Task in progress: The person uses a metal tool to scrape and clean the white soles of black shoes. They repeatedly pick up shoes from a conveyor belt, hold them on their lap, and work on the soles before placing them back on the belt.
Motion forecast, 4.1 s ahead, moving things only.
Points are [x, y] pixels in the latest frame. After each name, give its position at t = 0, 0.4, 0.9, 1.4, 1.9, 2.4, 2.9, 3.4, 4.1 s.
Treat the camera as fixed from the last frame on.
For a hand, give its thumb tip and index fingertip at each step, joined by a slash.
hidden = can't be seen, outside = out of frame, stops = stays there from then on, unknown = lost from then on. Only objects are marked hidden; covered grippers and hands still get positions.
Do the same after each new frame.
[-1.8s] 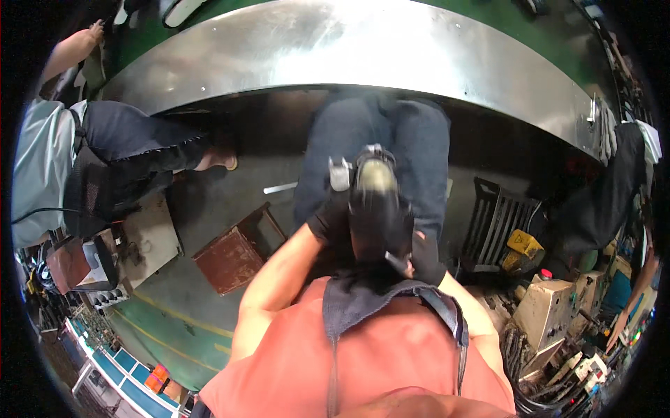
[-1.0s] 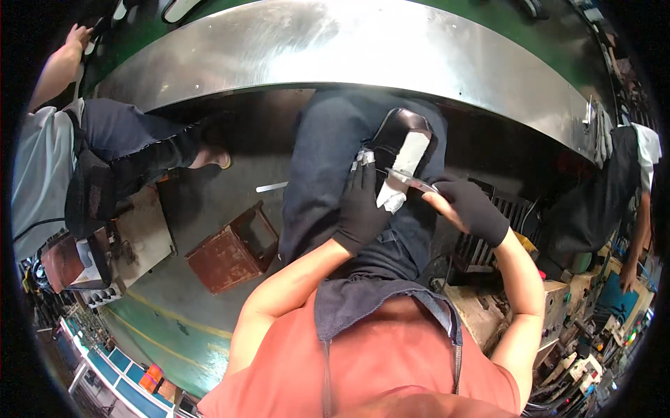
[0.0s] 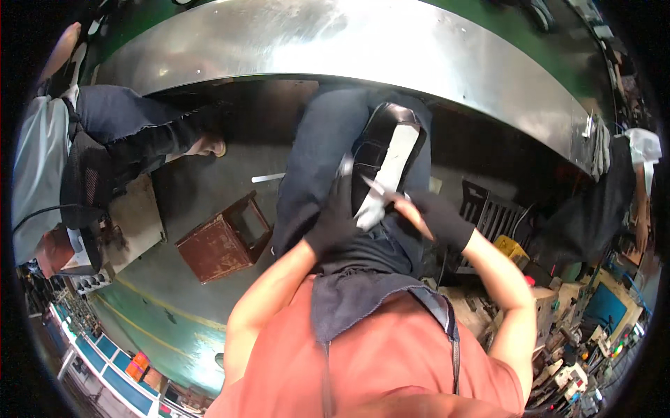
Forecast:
metal lasting pliers: [385, 193] [410, 211] [393, 215] [414, 219] [389, 183] [365, 232] [404, 184] [396, 170] [409, 196]
black shoe with white sole: [385, 162] [392, 157] [383, 168] [393, 149] [383, 139] [375, 132] [386, 142] [386, 139] [385, 146]
left hand: [377, 213]/[347, 163] [373, 198]/[358, 176] [359, 232]/[338, 180] [376, 189]/[354, 151] [376, 200]/[353, 156] [369, 166]/[349, 137] [357, 128]/[383, 138] [373, 148]/[366, 129] [382, 143]/[380, 131]
right hand: [401, 209]/[406, 208] [417, 227]/[424, 236] [403, 231]/[414, 225] [422, 240]/[427, 245] [404, 193]/[419, 182] [381, 233]/[395, 222] [416, 200]/[420, 205] [411, 185]/[423, 185] [423, 213]/[429, 219]

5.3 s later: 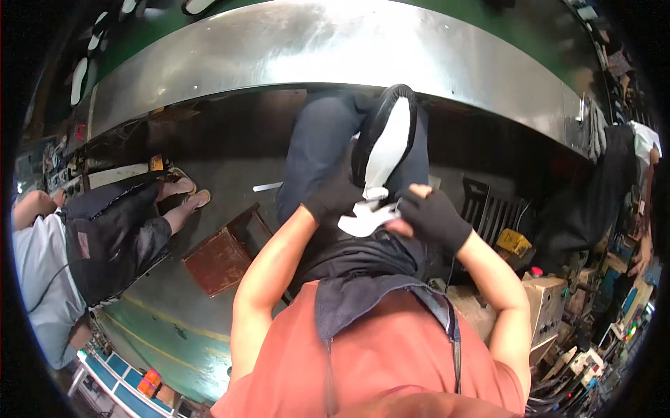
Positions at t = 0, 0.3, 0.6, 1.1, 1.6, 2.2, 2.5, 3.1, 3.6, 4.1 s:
metal lasting pliers: [375, 218] [412, 205] [411, 199] [409, 203] [412, 206] [406, 203] [409, 202] [407, 189] [376, 170] hidden
black shoe with white sole: [385, 144] [372, 151] outside outside stops
black shoe with white sole: [199, 5] [199, 5] [199, 5] [199, 5] [199, 5] outside [309, 45] [400, 174] [398, 184] [367, 248]
left hand: [384, 198]/[358, 139] [383, 184]/[366, 135] [436, 4]/outside [367, 166]/[367, 152] [274, 7]/outside outside [238, 61]/[231, 31] [378, 83]/[399, 110] [376, 105]/[400, 123] [353, 277]/[378, 212]
right hand: [390, 219]/[406, 207] [417, 217]/[403, 237] [414, 209]/[397, 231] [413, 211]/[400, 229] [417, 208]/[401, 211] [410, 210]/[394, 215] [416, 211]/[397, 206] [414, 220]/[405, 226] [370, 191]/[368, 197] [379, 286]/[380, 273]

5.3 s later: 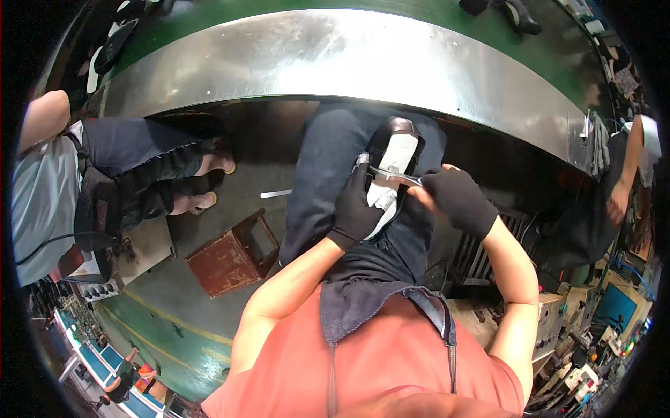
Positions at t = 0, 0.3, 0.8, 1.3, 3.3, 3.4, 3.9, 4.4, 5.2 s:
metal lasting pliers: [398, 178] [400, 171] [376, 188] [403, 223] [411, 209] [410, 200] [361, 247] [406, 185] [371, 248]
black shoe with white sole: [389, 172] [384, 169] [380, 171] [388, 171] [407, 158] [405, 159] [390, 167] [392, 170] [385, 169]
left hand: [389, 197]/[361, 159] [376, 172]/[365, 148] [382, 174]/[352, 140] [370, 203]/[364, 192] [384, 181]/[367, 150] [387, 182]/[365, 151] [361, 155]/[378, 145] [374, 158]/[376, 154] [369, 156]/[375, 148]
right hand: [414, 194]/[430, 191] [412, 184]/[427, 179] [406, 210]/[416, 193] [412, 242]/[419, 249] [417, 211]/[429, 217] [426, 209]/[441, 209] [376, 261]/[394, 245] [417, 205]/[432, 211] [391, 241]/[409, 223]

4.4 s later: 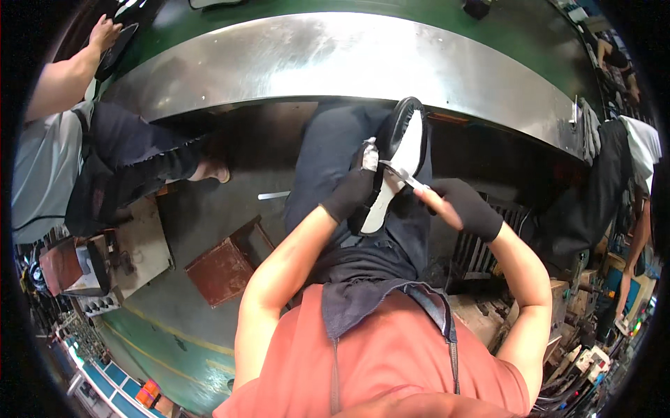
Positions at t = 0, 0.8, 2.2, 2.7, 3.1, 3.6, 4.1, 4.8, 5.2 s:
metal lasting pliers: [406, 179] [377, 243] [410, 178] [426, 215] [430, 187] [427, 188] [432, 193] [427, 177] [433, 173]
black shoe with white sole: [392, 165] [383, 163] [395, 167] [389, 166] outside stops
black shoe with white sole: [217, 3] [217, 3] [217, 3] [217, 3] [217, 3] [217, 3] outside outside [331, 190]
left hand: [372, 155]/[373, 152] [367, 153]/[372, 145] [398, 184]/[391, 152] [404, 184]/[369, 124] [454, 81]/[456, 62] [309, 15]/outside outside [255, 6]/[272, 5] [345, 147]/[352, 111]
right hand: [419, 198]/[433, 203] [397, 235]/[412, 216] [426, 193]/[433, 195] [434, 202]/[414, 225] [436, 196]/[412, 218] [431, 194]/[411, 206] [430, 178]/[410, 192] [429, 190]/[406, 199] [440, 184]/[415, 199]

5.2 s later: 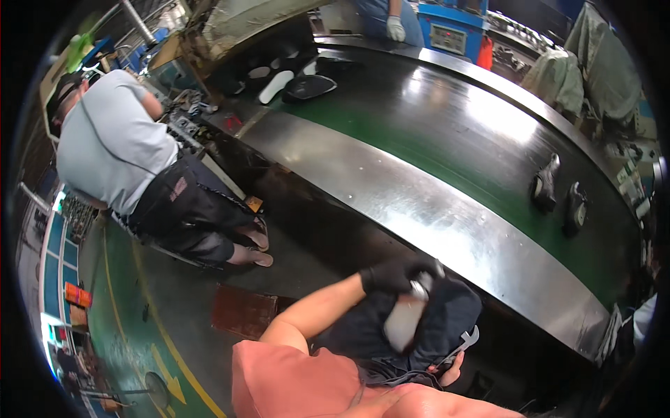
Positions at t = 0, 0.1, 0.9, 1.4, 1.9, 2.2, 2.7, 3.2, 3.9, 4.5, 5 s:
metal lasting pliers: [463, 345] [459, 344] [431, 329] [416, 351] [387, 382] [408, 366] [442, 336] [454, 330] [453, 328] [412, 370] [424, 349]
black shoe with white sole: [408, 313] [417, 327] [442, 320] [448, 316] [445, 337] [411, 357] [432, 323] [435, 325] [432, 325] [429, 323] [424, 325]
left hand: [421, 295]/[438, 274] [441, 308]/[452, 289] [451, 282]/[458, 305] [446, 290]/[451, 307] [413, 320]/[437, 328] [405, 352]/[422, 348] [414, 295]/[425, 314] [421, 342]/[416, 307] [426, 316]/[424, 298] [399, 339]/[403, 335] [391, 347]/[397, 343]
right hand: [464, 354]/[438, 359] [461, 351]/[437, 354] [426, 346]/[415, 356] [428, 347]/[412, 354] [386, 379]/[387, 367] [378, 413]/[380, 403] [432, 358]/[421, 365] [452, 339]/[452, 349] [457, 341]/[469, 348] [417, 382]/[415, 390] [422, 364]/[429, 371]

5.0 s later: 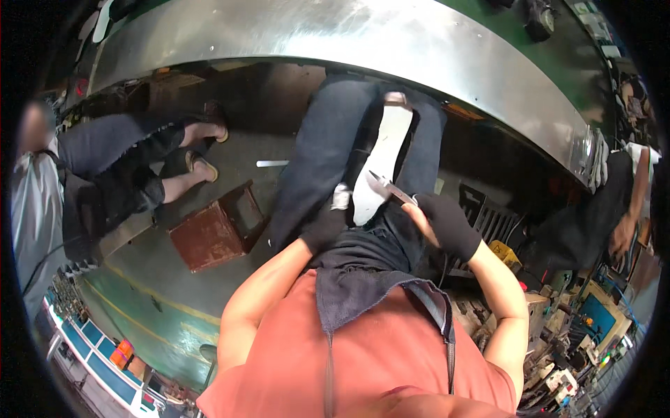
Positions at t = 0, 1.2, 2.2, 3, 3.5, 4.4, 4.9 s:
metal lasting pliers: [394, 190] [414, 199] [349, 265] [403, 171] [386, 213] [421, 165] [390, 160]
black shoe with white sole: [381, 159] [400, 150] [388, 134] [396, 145] [391, 139] [392, 147] [397, 146]
left hand: [353, 197]/[359, 187] [375, 183]/[366, 150] [369, 162]/[361, 133] [371, 133]/[376, 124] [387, 138]/[370, 108] [396, 178]/[384, 122] [390, 184]/[384, 125]
right hand: [400, 213]/[412, 216] [423, 217]/[429, 225] [377, 254]/[392, 234] [416, 190]/[430, 193] [402, 235]/[421, 228] [429, 192]/[436, 194] [405, 193]/[423, 185]

